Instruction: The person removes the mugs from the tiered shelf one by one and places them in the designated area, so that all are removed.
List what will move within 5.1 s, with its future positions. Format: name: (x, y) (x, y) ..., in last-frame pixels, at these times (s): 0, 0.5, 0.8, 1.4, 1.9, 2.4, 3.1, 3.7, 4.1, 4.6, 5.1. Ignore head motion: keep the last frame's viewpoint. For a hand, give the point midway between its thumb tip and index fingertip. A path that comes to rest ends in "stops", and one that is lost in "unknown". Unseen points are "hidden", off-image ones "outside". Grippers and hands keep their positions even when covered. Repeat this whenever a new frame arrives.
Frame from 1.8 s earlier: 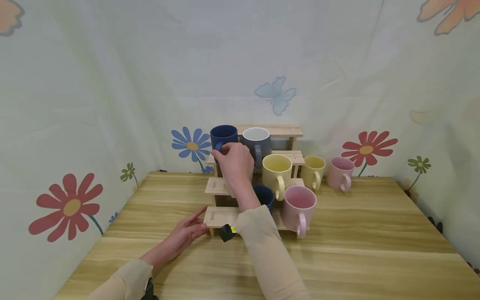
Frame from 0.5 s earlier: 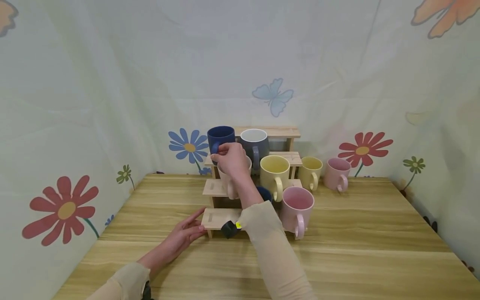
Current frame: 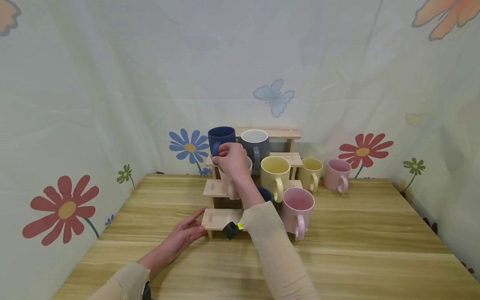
dark blue mug: (222, 138) (219, 138) (217, 134) (220, 121) (240, 123) (277, 129) (326, 143) (347, 157) (364, 164) (371, 173) (367, 181)
right hand: (211, 154) (209, 153) (207, 149) (209, 140) (232, 142) (267, 148) (314, 161) (341, 173) (358, 177) (367, 183) (364, 188)

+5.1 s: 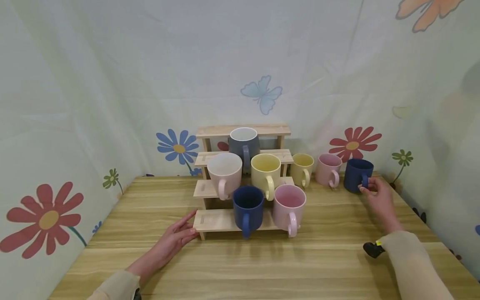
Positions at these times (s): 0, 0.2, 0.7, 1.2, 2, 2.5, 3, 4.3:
right hand: (355, 182) (356, 183) (364, 182) (359, 178) (358, 178) (358, 176) (365, 172) (311, 131)

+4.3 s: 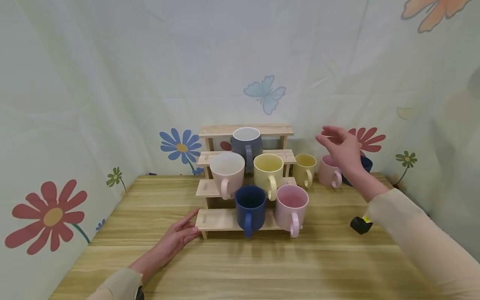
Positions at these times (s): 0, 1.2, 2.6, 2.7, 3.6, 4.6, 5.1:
gray mug with white interior: (247, 144) (247, 144) (247, 138) (248, 133) (284, 124) (317, 159) (319, 178)
right hand: (314, 131) (250, 155) (242, 152) (243, 148) (278, 145) (312, 180) (314, 195)

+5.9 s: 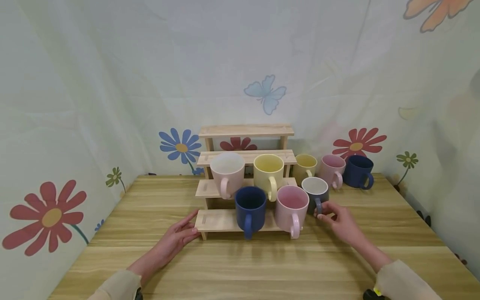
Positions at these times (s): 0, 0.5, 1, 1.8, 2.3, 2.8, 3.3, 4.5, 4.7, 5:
right hand: (310, 212) (311, 213) (311, 211) (311, 212) (317, 200) (321, 183) (306, 174) (240, 187) (235, 187) (225, 190)

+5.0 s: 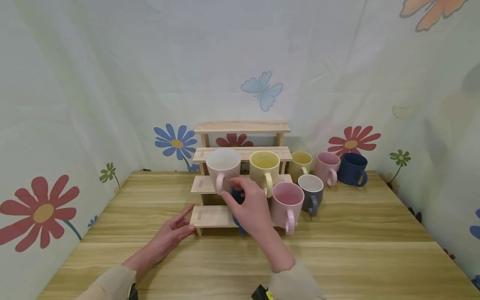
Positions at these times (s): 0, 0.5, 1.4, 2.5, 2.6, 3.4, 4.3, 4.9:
pale pinkish-white mug: (223, 169) (223, 169) (224, 168) (228, 152) (232, 150) (273, 137) (336, 161) (346, 176)
right hand: (221, 186) (213, 186) (213, 185) (226, 169) (232, 167) (275, 154) (336, 175) (346, 187)

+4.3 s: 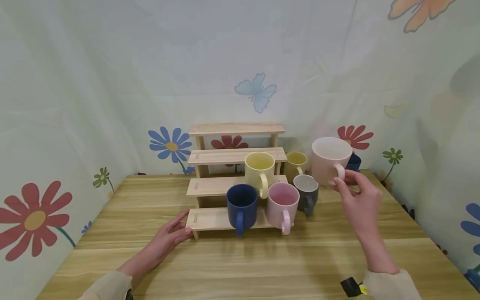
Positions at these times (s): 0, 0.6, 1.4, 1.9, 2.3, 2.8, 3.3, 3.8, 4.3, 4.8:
pale pinkish-white mug: (330, 161) (340, 175) (339, 186) (338, 191) (336, 191) stops
right hand: (331, 174) (340, 186) (341, 193) (339, 198) (338, 203) (335, 200) (335, 200) (336, 195) (333, 180) (307, 169)

